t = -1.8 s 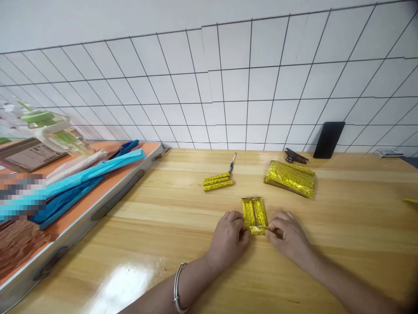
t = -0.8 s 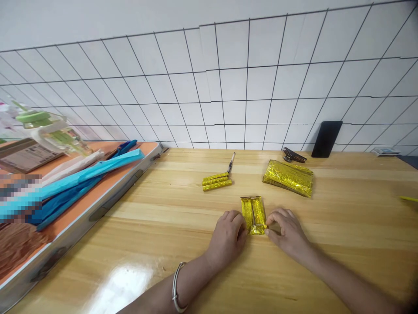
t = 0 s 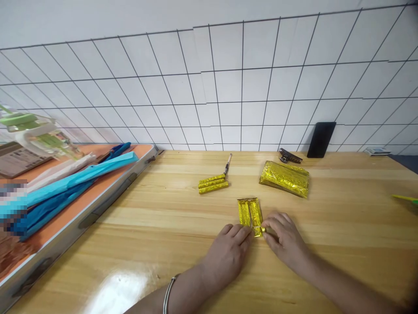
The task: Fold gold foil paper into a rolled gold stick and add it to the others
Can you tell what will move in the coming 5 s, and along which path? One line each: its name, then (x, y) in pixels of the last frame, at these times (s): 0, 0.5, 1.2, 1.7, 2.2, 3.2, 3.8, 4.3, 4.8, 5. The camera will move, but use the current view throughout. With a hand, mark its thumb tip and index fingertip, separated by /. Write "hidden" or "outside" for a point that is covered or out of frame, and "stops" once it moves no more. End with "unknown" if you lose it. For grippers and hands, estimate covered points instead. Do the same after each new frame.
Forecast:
left hand: (246, 248)/(257, 236) (251, 260)/(257, 244) (250, 266)/(256, 246) (252, 265)/(258, 245) (244, 241)/(248, 241) (245, 241)/(254, 239) (246, 239)/(251, 237) (244, 236)/(245, 235) (241, 233)/(242, 232) (241, 233)/(241, 234)
right hand: (268, 233)/(262, 229) (267, 236)/(257, 227) (261, 237)/(247, 228) (258, 237)/(254, 235) (259, 237)/(255, 236) (264, 241)/(256, 238) (261, 240)/(255, 236) (258, 235)/(255, 233) (260, 231)/(263, 234) (260, 230)/(266, 235)

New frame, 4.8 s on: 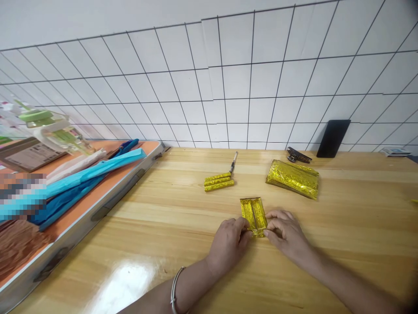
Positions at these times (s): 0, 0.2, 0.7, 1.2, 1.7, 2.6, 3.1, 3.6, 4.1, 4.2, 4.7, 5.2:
folded gold foil sheet: (254, 216) (254, 217) (255, 217) (255, 216) (255, 217) (255, 218) (254, 217) (253, 217) (251, 218) (250, 220) (250, 229) (253, 233)
left hand: (248, 233)/(248, 233) (247, 233)/(248, 234) (247, 233)/(247, 234) (259, 246)/(262, 244) (261, 264)/(262, 251) (260, 280)/(268, 246) (248, 285)/(265, 247) (248, 264)/(259, 249) (254, 279)/(267, 253) (257, 283)/(270, 254) (225, 223)/(232, 223) (236, 229)/(243, 229)
right hand: (267, 232)/(270, 236) (267, 232)/(273, 236) (268, 232)/(273, 235) (269, 232)/(271, 226) (273, 231)/(270, 227) (274, 225)/(269, 226) (263, 279)/(257, 238) (261, 275)/(253, 239) (268, 262)/(257, 240) (269, 261)/(259, 241) (274, 256)/(263, 244) (274, 251)/(268, 247)

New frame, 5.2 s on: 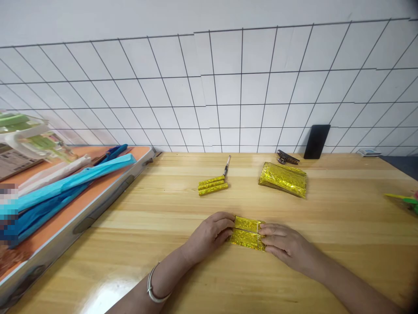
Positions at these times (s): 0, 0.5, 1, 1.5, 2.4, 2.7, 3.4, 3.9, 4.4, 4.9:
left hand: (232, 230)/(238, 230) (230, 240)/(239, 229) (236, 240)/(243, 228) (244, 267)/(244, 230) (244, 223)/(243, 226) (244, 228)/(241, 227) (246, 272)/(245, 226) (248, 284)/(246, 228) (241, 293)/(245, 240) (235, 257)/(240, 236)
right hand: (268, 248)/(262, 246) (266, 248)/(262, 246) (271, 239)/(259, 228) (268, 250)/(260, 228) (257, 221)/(257, 223) (262, 237)/(255, 221) (261, 256)/(257, 222) (260, 259)/(257, 222) (271, 269)/(261, 235) (271, 249)/(260, 230)

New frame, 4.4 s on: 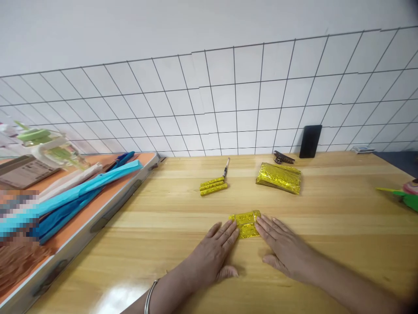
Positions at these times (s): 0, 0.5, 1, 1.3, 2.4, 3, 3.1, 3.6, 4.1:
left hand: (239, 276)/(242, 231) (233, 247)/(237, 228) (230, 243)/(240, 230) (230, 237)/(236, 235) (233, 238)/(237, 235) (231, 234)/(236, 235) (230, 234)/(236, 236) (230, 234)/(234, 236) (230, 232)/(232, 235)
right hand: (266, 256)/(257, 226) (266, 239)/(256, 223) (268, 241)/(256, 230) (266, 238)/(259, 233) (271, 232)/(262, 230) (268, 232)/(263, 233) (268, 232)/(262, 233) (267, 233)/(262, 235) (266, 229)/(265, 234)

